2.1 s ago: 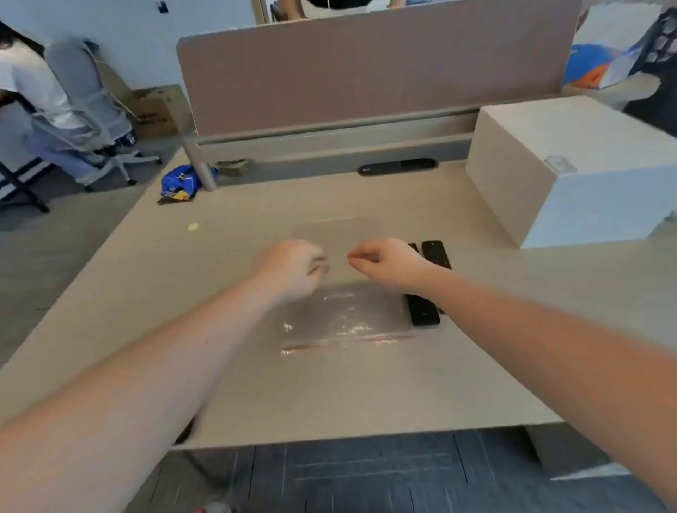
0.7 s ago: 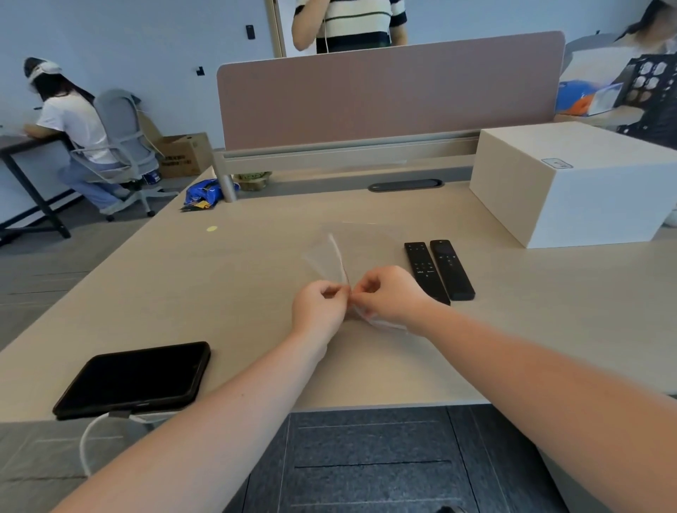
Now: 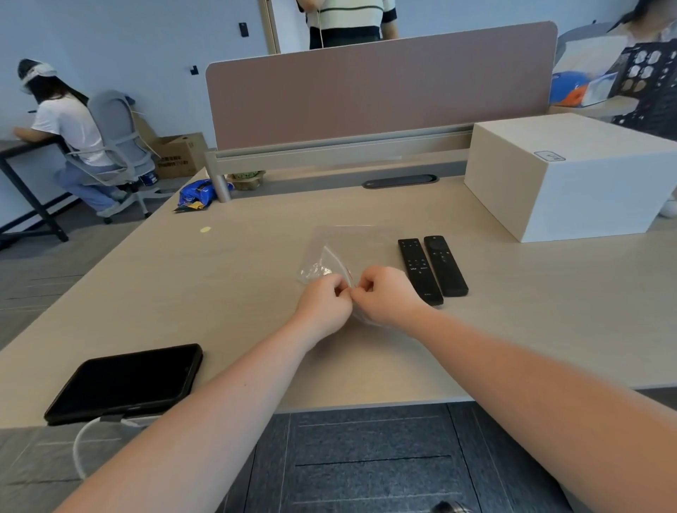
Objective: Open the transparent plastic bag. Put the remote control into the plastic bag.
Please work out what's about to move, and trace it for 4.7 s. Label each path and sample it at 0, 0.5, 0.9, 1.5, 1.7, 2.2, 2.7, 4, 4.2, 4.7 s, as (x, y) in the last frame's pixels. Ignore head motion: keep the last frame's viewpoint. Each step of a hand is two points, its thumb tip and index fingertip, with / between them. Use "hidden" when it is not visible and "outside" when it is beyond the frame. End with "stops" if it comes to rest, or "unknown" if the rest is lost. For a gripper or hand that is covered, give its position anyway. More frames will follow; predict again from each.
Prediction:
transparent zip plastic bag: (351, 267) (343, 276) (349, 269) (349, 275) (356, 274) (335, 279) (328, 253) (354, 267) (352, 273) (345, 272)
black remote control: (419, 271) (419, 271) (419, 271) (426, 258) (427, 256) (421, 249) (394, 242) (346, 257) stops
left hand: (343, 293)/(348, 300) (355, 295)/(354, 306) (295, 273)/(291, 281) (321, 291)/(293, 250) (331, 301)/(336, 234) (342, 253)/(332, 268) (316, 231)/(310, 242) (368, 265)/(361, 284) (354, 266)/(351, 285) (339, 271)/(332, 299)
right hand: (355, 291)/(365, 299) (357, 287)/(369, 305) (388, 269)/(387, 281) (433, 268)/(435, 262) (448, 277)/(442, 268) (434, 264)/(438, 239) (418, 248)/(414, 243) (360, 288)/(368, 301) (382, 281)/(374, 287) (464, 274)/(466, 260)

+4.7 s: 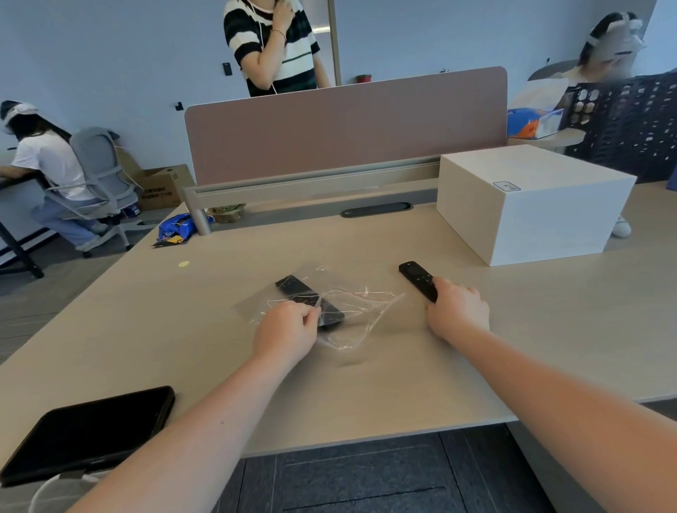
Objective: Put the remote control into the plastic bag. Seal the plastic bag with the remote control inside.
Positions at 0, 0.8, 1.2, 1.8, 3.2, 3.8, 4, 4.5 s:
black remote control: (310, 300) (310, 300) (310, 300) (310, 300) (310, 300) (287, 306) (264, 307) (267, 322)
black remote control: (428, 285) (383, 315) (371, 307) (357, 315) (319, 293) (320, 293) (315, 291) (315, 296)
left hand: (314, 303)/(308, 332) (309, 287)/(308, 305) (319, 283)/(317, 303) (321, 298)/(322, 313) (343, 356)/(323, 305) (299, 306)/(297, 311) (302, 309)/(296, 318) (315, 330)/(308, 339)
right hand: (437, 300)/(438, 287) (405, 309)/(396, 313) (371, 310)/(376, 310) (368, 328)/(385, 323) (383, 297)/(380, 273) (381, 310)/(381, 306) (335, 316)/(331, 294) (329, 324)/(327, 319)

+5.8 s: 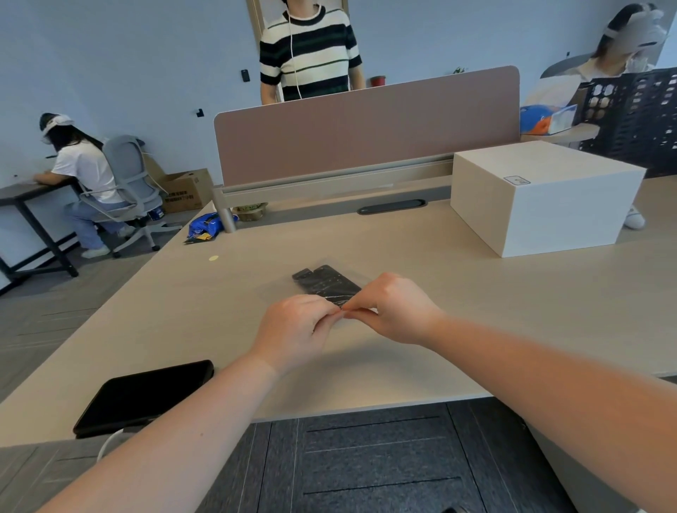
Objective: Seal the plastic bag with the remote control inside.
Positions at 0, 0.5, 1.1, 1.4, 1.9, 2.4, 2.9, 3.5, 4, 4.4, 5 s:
transparent zip plastic bag: (333, 296) (334, 296) (332, 298) (332, 297) (334, 297) (333, 300) (334, 302) (338, 302) (344, 311) (341, 311) (337, 302)
left hand: (341, 309)/(341, 316) (340, 308)/(340, 316) (336, 309)/(340, 312) (337, 309)/(338, 317) (320, 309)/(323, 317) (319, 325)/(321, 333) (318, 332)/(320, 343) (327, 339)/(326, 348) (346, 362)/(333, 369) (321, 331)/(314, 344) (372, 328)/(367, 338)
right hand: (345, 311)/(344, 314) (348, 312)/(343, 316) (348, 307)/(344, 314) (349, 311)/(351, 318) (388, 306)/(391, 316) (414, 313)/(419, 323) (438, 324)/(439, 325) (460, 325)/(448, 320) (445, 301)/(419, 292) (411, 294)/(399, 291) (397, 307)/(387, 308)

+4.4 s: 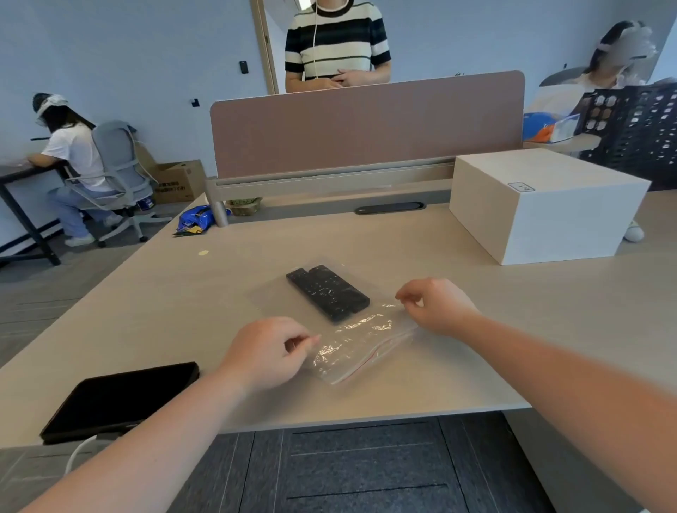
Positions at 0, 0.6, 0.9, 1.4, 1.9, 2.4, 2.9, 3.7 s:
left hand: (316, 337)/(308, 348) (369, 334)/(363, 344) (372, 330)/(368, 338) (368, 336)/(369, 343) (359, 337)/(355, 350) (352, 343)/(358, 350) (355, 341)/(349, 358) (343, 346)/(340, 350)
right hand: (409, 300)/(397, 296) (396, 313)/(385, 313) (382, 339)/(378, 334) (380, 342)/(380, 345) (400, 327)/(410, 341) (441, 339)/(426, 335) (458, 333)/(437, 326) (435, 335)/(428, 337)

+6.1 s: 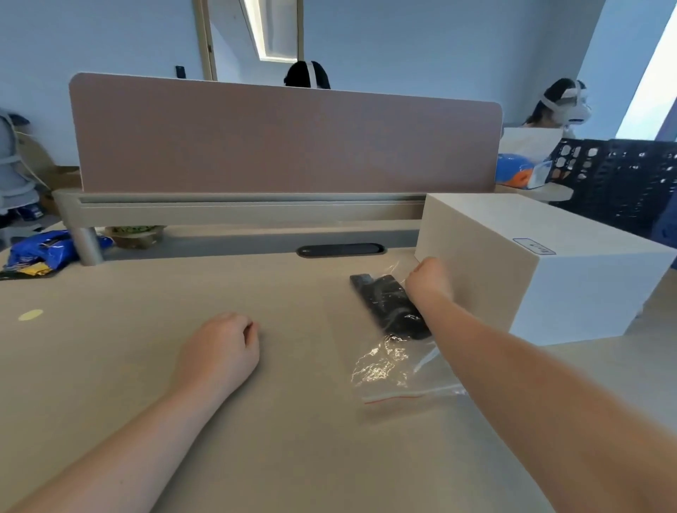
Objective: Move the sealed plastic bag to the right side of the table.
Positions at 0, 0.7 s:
transparent zip plastic bag: (397, 333) (399, 308)
black remote control: (376, 304) (380, 281)
black remote control: (402, 305) (404, 282)
right hand: (407, 279)/(406, 274) (422, 262)/(424, 252)

